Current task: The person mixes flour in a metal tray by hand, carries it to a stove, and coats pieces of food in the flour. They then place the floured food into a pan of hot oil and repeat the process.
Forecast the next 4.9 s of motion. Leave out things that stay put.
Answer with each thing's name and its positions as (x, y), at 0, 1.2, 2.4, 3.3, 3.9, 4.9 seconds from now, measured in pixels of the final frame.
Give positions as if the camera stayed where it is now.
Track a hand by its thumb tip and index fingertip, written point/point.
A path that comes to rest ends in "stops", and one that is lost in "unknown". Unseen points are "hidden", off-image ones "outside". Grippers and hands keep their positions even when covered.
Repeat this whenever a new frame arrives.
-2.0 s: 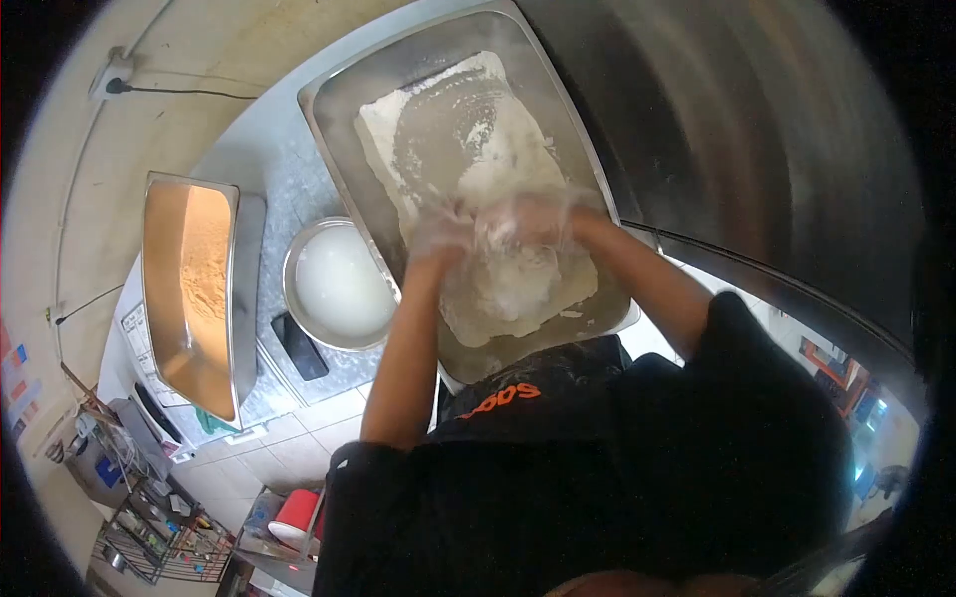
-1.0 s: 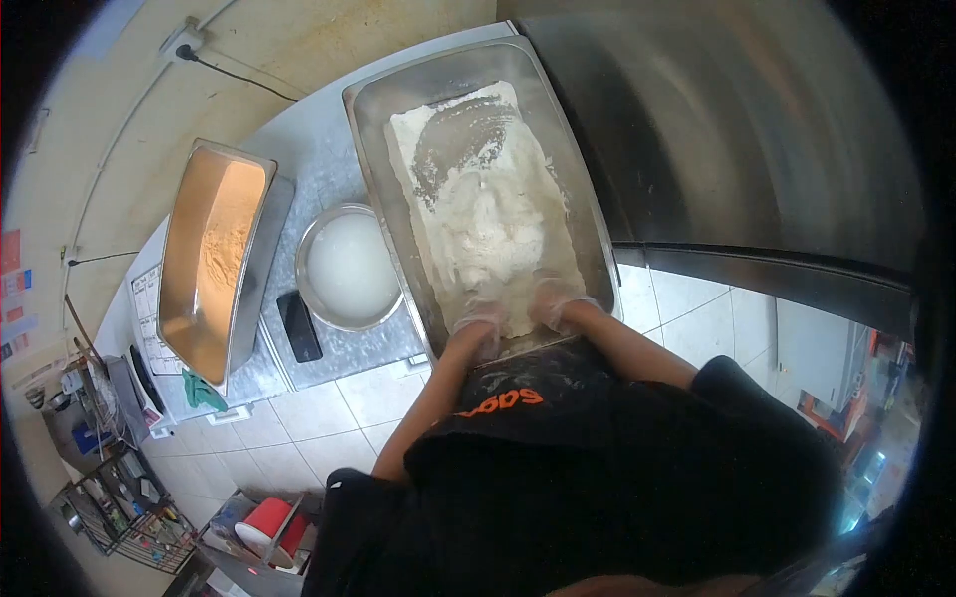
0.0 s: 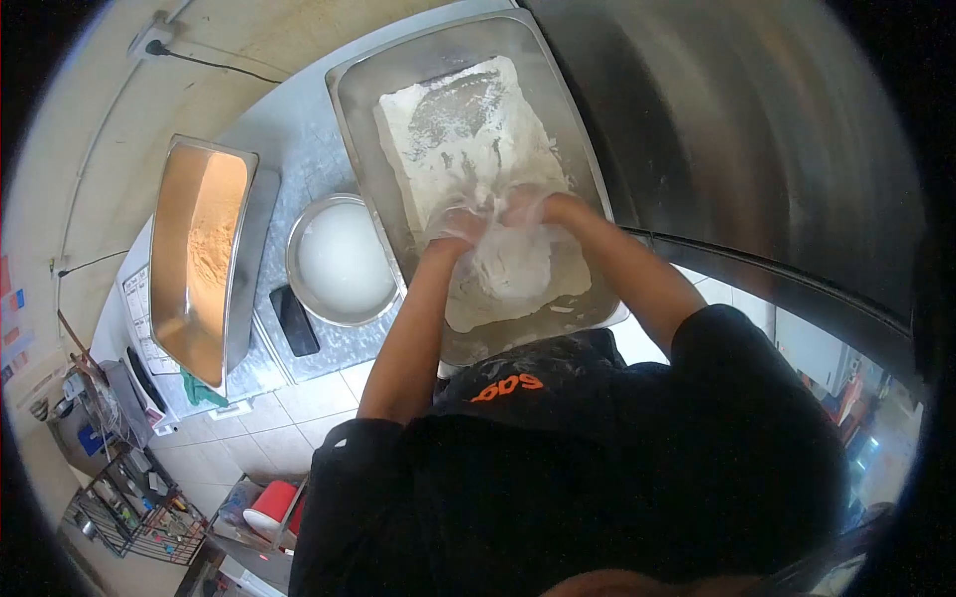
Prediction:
left hand: (487, 200)/(472, 186) (504, 298)/(490, 283) (483, 208)/(454, 201) (491, 262)/(477, 249) (460, 272)/(457, 270) (449, 165)/(437, 166)
right hand: (508, 223)/(505, 208) (549, 290)/(549, 263) (510, 195)/(532, 192) (513, 243)/(532, 222) (526, 278)/(522, 272) (483, 90)/(501, 87)

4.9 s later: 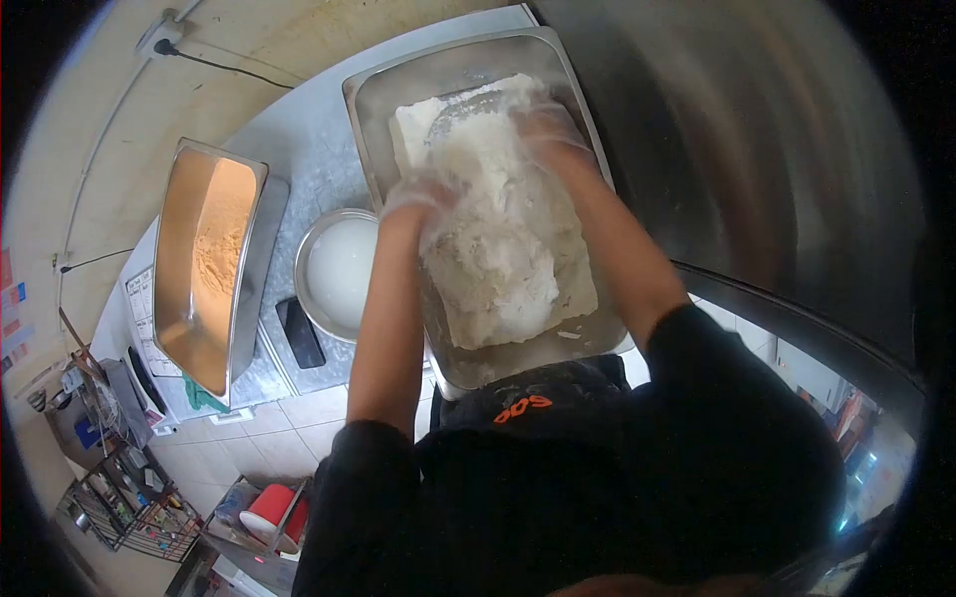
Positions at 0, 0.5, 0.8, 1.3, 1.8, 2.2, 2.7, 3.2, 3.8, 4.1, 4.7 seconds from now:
left hand: (466, 185)/(453, 185) (470, 205)/(461, 191) (483, 260)/(486, 285) (482, 302)/(477, 303) (482, 232)/(445, 232) (482, 202)/(466, 195) (509, 289)/(469, 271) (511, 303)/(481, 273) (510, 323)/(506, 316) (509, 315)/(509, 310) (494, 308)/(486, 294)
right hand: (501, 107)/(519, 104) (502, 258)/(490, 231) (528, 252)/(541, 263) (557, 305)/(564, 291) (521, 237)/(550, 223) (507, 190)/(526, 160) (528, 286)/(553, 257) (552, 292)/(561, 266) (559, 310)/(560, 277) (568, 315)/(565, 283) (552, 293)/(548, 254)

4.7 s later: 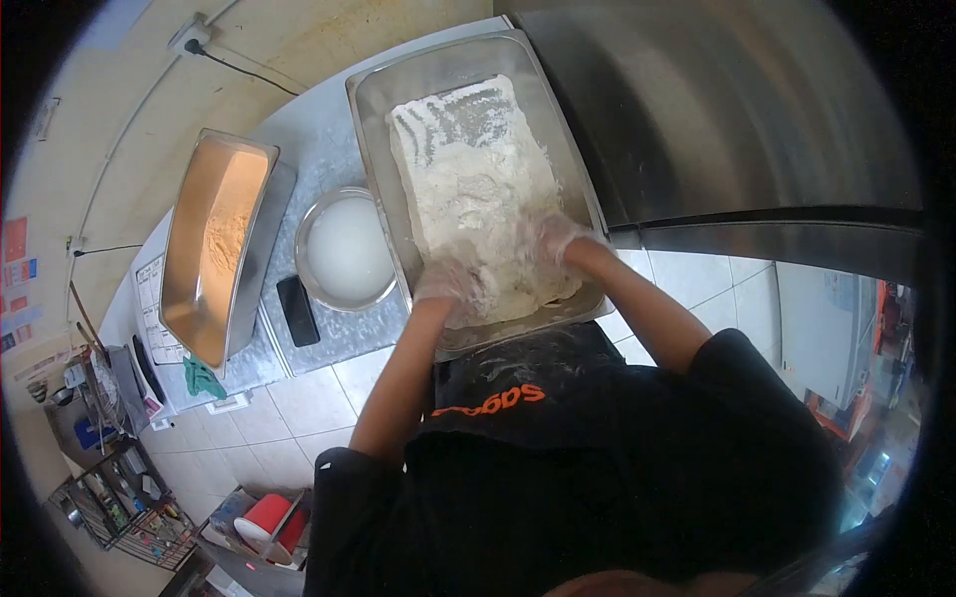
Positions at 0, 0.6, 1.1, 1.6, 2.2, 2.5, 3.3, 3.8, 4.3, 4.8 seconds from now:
left hand: (475, 277)/(468, 266) (476, 271)/(462, 251) (480, 285)/(481, 295) (469, 215)/(470, 217) (429, 208)/(429, 227) (466, 188)/(451, 189) (491, 295)/(470, 244) (504, 283)/(487, 267) (482, 293)/(466, 287) (461, 188)/(450, 198)
right hand: (532, 266)/(528, 232) (511, 283)/(525, 255) (541, 293)/(534, 278) (513, 219)/(518, 239) (527, 204)/(537, 193) (482, 181)/(500, 183) (530, 250)/(527, 199) (527, 283)/(534, 262) (522, 281)/(515, 262) (491, 171)/(500, 183)

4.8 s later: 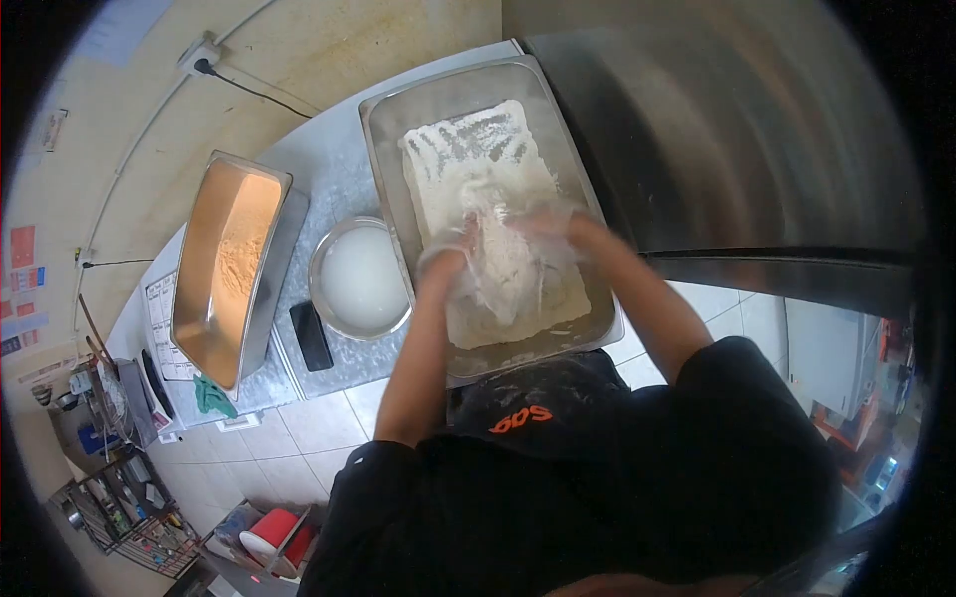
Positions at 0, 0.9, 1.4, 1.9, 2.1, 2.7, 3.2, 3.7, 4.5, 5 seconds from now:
left hand: (474, 218)/(463, 226) (460, 262)/(481, 276) (488, 320)/(482, 316) (459, 250)/(458, 253) (468, 208)/(451, 216) (446, 135)/(434, 133) (476, 254)/(478, 278) (474, 288)/(478, 299) (470, 207)/(478, 189) (503, 294)/(497, 264)
right hand: (505, 203)/(513, 212) (530, 256)/(525, 271) (546, 316)/(553, 308) (537, 245)/(541, 224) (519, 194)/(534, 183) (453, 202)/(456, 196) (520, 247)/(535, 256) (545, 264)/(540, 278) (547, 204)/(528, 165) (569, 288)/(567, 253)

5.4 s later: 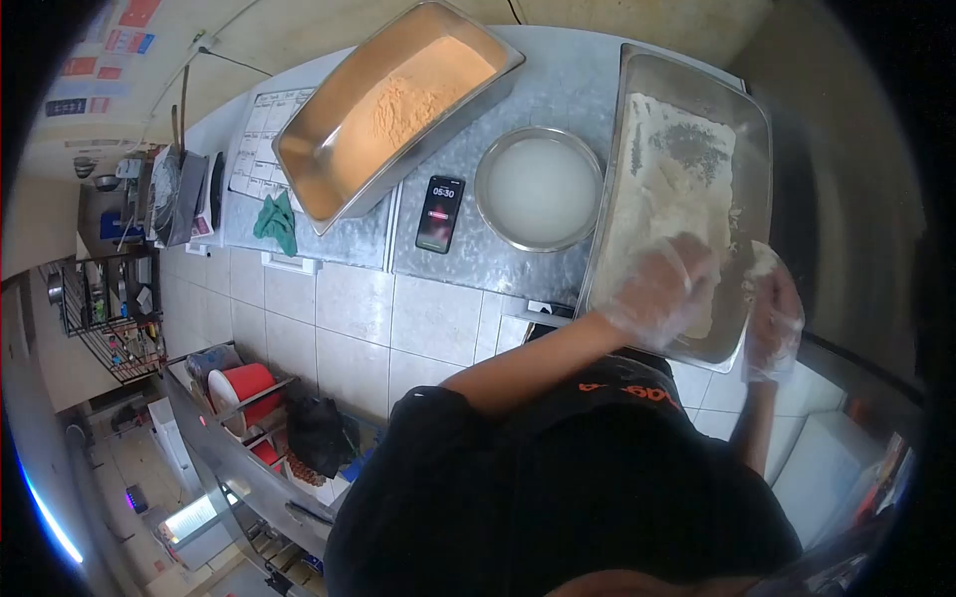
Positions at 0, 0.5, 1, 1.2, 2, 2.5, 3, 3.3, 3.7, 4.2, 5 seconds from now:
large steel tray of white flour: (680, 206) (677, 210) (676, 205) (692, 245) outside outside outside outside outside outside outside
left hand: (698, 286)/(709, 257) (619, 262)/(617, 246) (626, 275)/(600, 269) (642, 366)/(616, 356) outside outside outside outside outside outside outside
right hand: (743, 282)/(737, 263) (764, 310)/(763, 313) (742, 289)/(751, 286) (767, 343)/(780, 327) outside outside outside outside outside outside outside

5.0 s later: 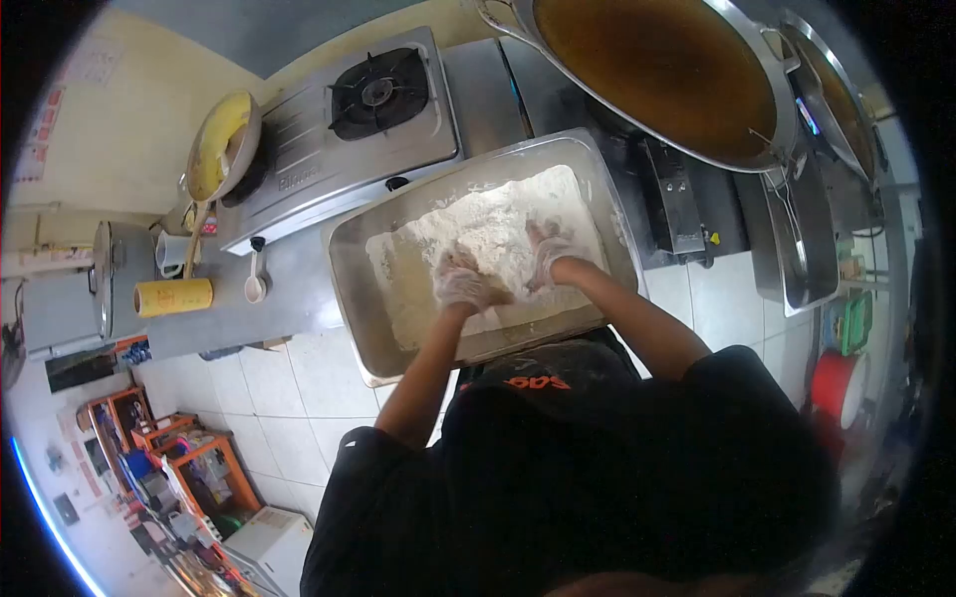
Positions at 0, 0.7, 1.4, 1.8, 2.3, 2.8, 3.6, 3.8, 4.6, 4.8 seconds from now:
left hand: (510, 298)/(483, 251) (507, 317)/(501, 315) (508, 293)/(496, 281) (512, 304)/(497, 290) (525, 313)/(517, 302) (501, 290)/(488, 277) (511, 296)/(508, 282) (480, 286)/(493, 270) (497, 288)/(474, 253) (486, 305)/(473, 277)
right hand: (526, 279)/(535, 221) (542, 289)/(538, 276) (550, 277)/(553, 272) (539, 291)/(546, 280) (542, 262)/(549, 262) (527, 282)/(537, 273) (550, 291)/(550, 263) (550, 287)/(553, 263) (524, 264)/(524, 224) (555, 257)/(541, 232)

